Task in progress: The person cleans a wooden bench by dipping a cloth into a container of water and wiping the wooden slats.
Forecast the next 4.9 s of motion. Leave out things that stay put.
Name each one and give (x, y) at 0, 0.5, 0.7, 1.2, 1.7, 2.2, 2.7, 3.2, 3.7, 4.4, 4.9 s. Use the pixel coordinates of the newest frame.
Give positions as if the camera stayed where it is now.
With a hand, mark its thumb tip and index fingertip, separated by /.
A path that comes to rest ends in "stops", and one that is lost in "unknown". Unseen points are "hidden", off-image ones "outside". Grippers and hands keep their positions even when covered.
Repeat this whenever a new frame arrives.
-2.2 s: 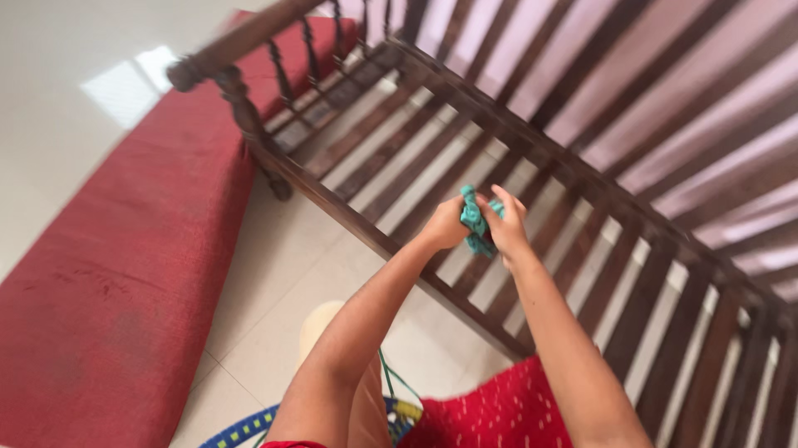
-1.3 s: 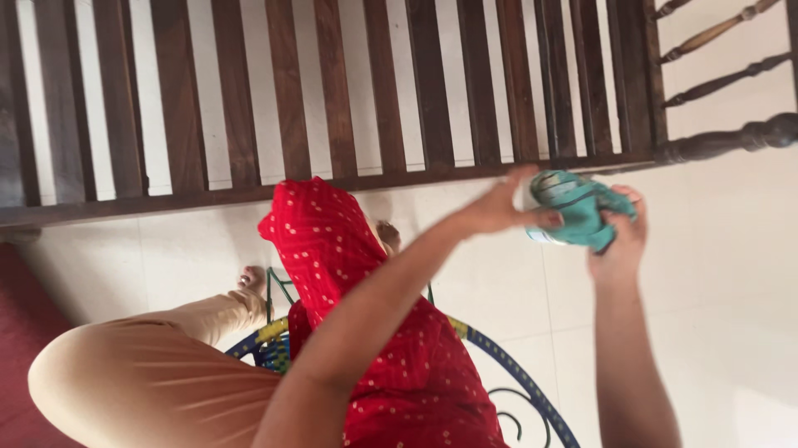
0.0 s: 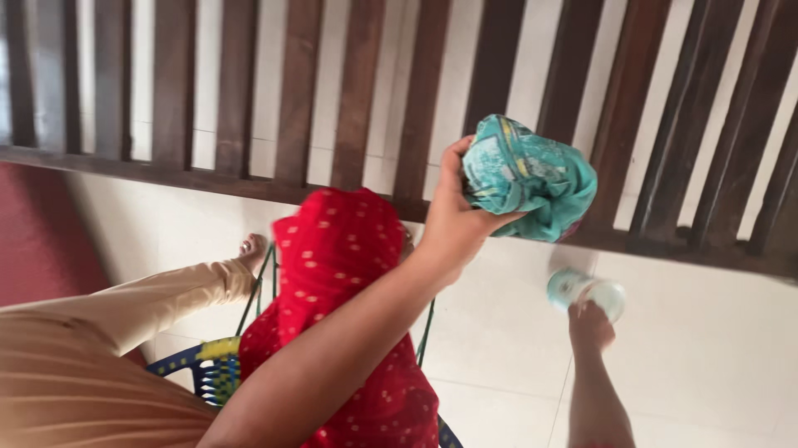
teal cloth: (529, 178) (44, 169) outside (6, 217) (89, 217) (154, 269) (72, 340) (149, 250) (359, 262) (342, 277) (367, 262)
white plastic paint container: (586, 296) (657, 377) (682, 350) (334, 172) (308, 198) (273, 209) stops
left hand: (525, 207)/(483, 134) (67, 209)/outside (19, 215)/outside (30, 237)/outside (108, 240)/(10, 184) (165, 273)/(131, 219) (50, 292)/(26, 268) (144, 280)/(116, 232) (246, 293)/(237, 251) (25, 256)/(19, 238) (67, 238)/(64, 217)
right hand: (568, 293)/(580, 298) (643, 415)/(653, 419) (671, 408)/(693, 408) (372, 221)/(378, 219) (329, 248)/(344, 224) (119, 309)/(109, 194) (127, 311)/(147, 252) (171, 262)/(161, 229) (347, 155)/(341, 130) (300, 184)/(337, 157) (358, 130)/(383, 126)

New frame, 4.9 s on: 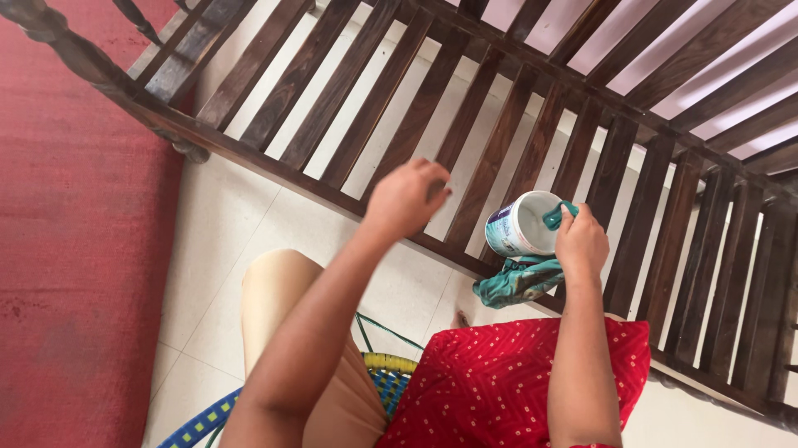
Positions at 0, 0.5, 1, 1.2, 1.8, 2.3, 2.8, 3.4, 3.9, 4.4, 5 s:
teal cloth: (520, 277) (492, 231) (427, 201) (432, 211) (428, 226) (420, 245) (430, 243) (430, 244) (430, 249) (423, 250) (422, 255)
left hand: (449, 192)/(444, 181) (422, 150)/(412, 135) (409, 122)/(406, 108) (412, 124)/(410, 112) (404, 121)/(403, 111) (413, 128)/(414, 115) (418, 130)/(418, 120) (418, 131)/(418, 121) (421, 133)/(421, 123) (423, 133)/(423, 122) (425, 142)/(425, 128)
right hand: (567, 209)/(573, 212) (541, 151)/(521, 124) (428, 176)/(425, 166) (409, 229)/(415, 215) (449, 180)/(441, 191) (433, 202)/(438, 206) (447, 172)/(446, 172) (449, 168)/(449, 168) (422, 193)/(430, 182) (439, 217)/(438, 217) (424, 214)/(434, 205)

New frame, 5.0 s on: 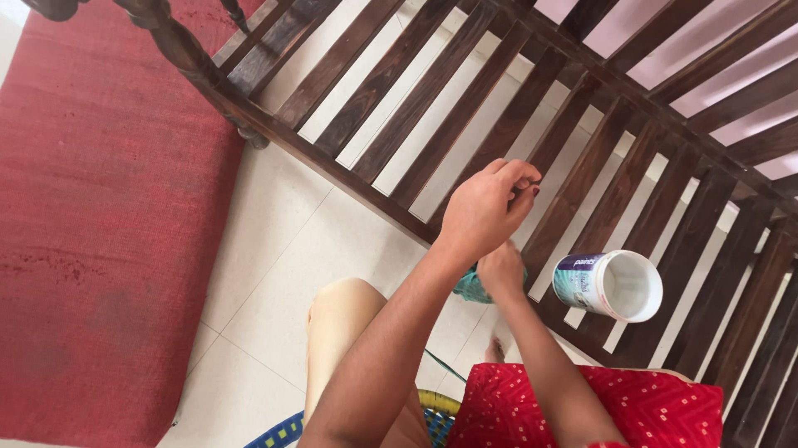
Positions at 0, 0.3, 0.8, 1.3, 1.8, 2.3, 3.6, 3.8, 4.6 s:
teal cloth: (474, 284) (502, 273) (481, 286) (532, 290) (539, 299) (547, 298) (500, 280) (515, 268) (505, 282)
left hand: (533, 191)/(534, 176) (537, 191)/(537, 178) (544, 203)/(545, 190) (536, 221)/(537, 210) (539, 221)/(541, 213) (528, 175)/(538, 163) (540, 180)/(545, 165) (537, 183)/(542, 172) (525, 180)/(531, 170)
right hand: (483, 242)/(493, 234) (507, 198)/(512, 188) (496, 255)/(497, 242) (619, 272)/(625, 260) (623, 271)/(637, 279) (641, 271)/(654, 273) (506, 180)/(541, 153) (476, 227)/(497, 213) (489, 264)/(492, 252)

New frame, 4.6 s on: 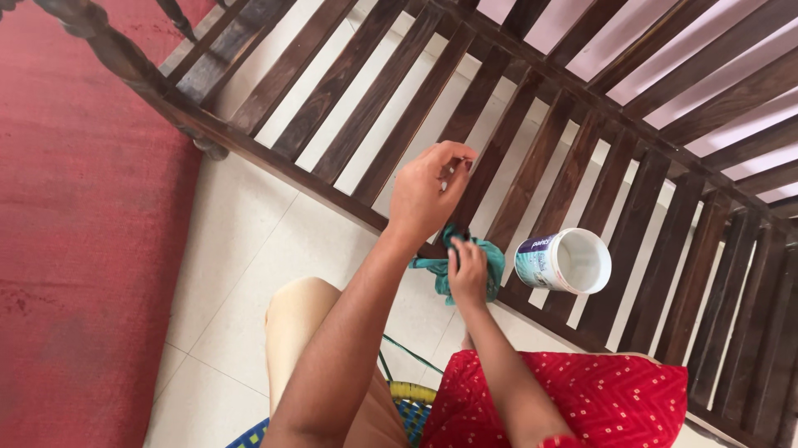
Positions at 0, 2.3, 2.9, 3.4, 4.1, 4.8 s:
teal cloth: (468, 268) (426, 260) (383, 255) (383, 255) (390, 254) (454, 253)
left hand: (466, 164)/(470, 154) (445, 133)/(452, 127) (447, 137)/(450, 133) (442, 139)/(447, 134) (444, 137)/(449, 131) (452, 144)/(455, 135)
right hand: (452, 252)/(453, 241) (436, 172)/(427, 165) (402, 235)/(413, 210) (405, 221)/(416, 199) (411, 204)/(425, 181) (484, 195)/(486, 188)

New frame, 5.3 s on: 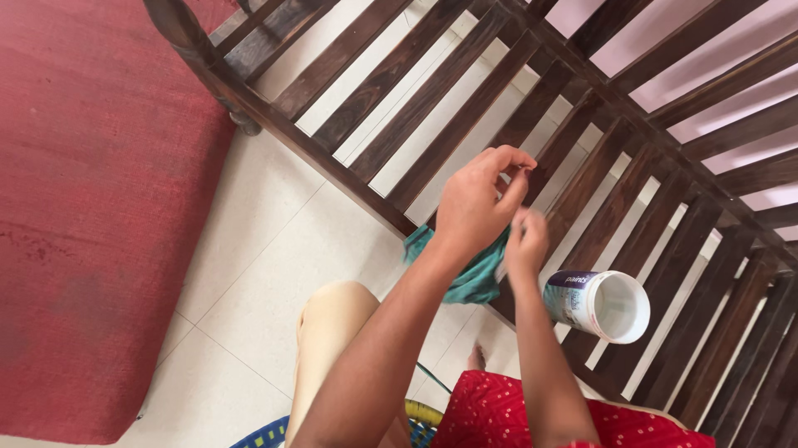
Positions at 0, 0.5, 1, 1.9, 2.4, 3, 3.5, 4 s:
teal cloth: (471, 274) (465, 272) (481, 258) (497, 246) (444, 270) (487, 238) (456, 256) (475, 236)
left hand: (524, 174)/(528, 164) (511, 172)/(514, 162) (515, 173)/(516, 161) (513, 302)/(503, 228) (523, 288)/(515, 235) (518, 294)/(507, 256) (514, 292)/(499, 253) (507, 291)/(501, 247)
right hand: (517, 218)/(515, 216) (451, 206)/(475, 183) (512, 160)/(510, 146) (576, 230)/(580, 220) (475, 224)/(518, 203) (516, 162)/(560, 147) (484, 240)/(501, 218) (454, 168)/(486, 143)

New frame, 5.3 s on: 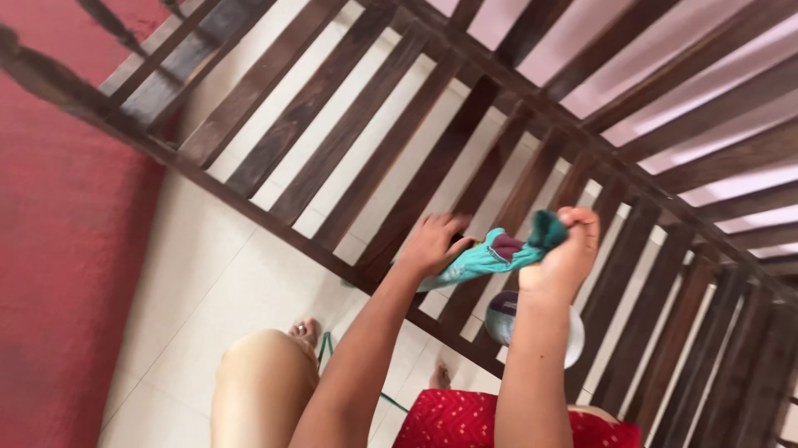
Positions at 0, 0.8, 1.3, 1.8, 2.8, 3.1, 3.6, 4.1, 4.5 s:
teal cloth: (490, 255) (440, 264) (486, 179) (416, 293) (555, 367) (532, 366) (470, 358) (586, 376) (553, 342)
left hand: (469, 242)/(461, 223) (428, 219)/(429, 177) (437, 190)/(437, 157) (428, 220)/(418, 197) (514, 404)/(521, 344) (484, 350)/(501, 337) (486, 335)/(514, 341) (482, 295)/(486, 270) (497, 341)/(512, 311)
right hand: (569, 221)/(572, 219) (455, 183)/(493, 170) (504, 98)/(544, 89) (420, 248)/(439, 219) (570, 353)/(599, 334) (567, 364)/(590, 341) (510, 380)/(528, 344) (590, 375)/(616, 354) (555, 349)/(556, 324)

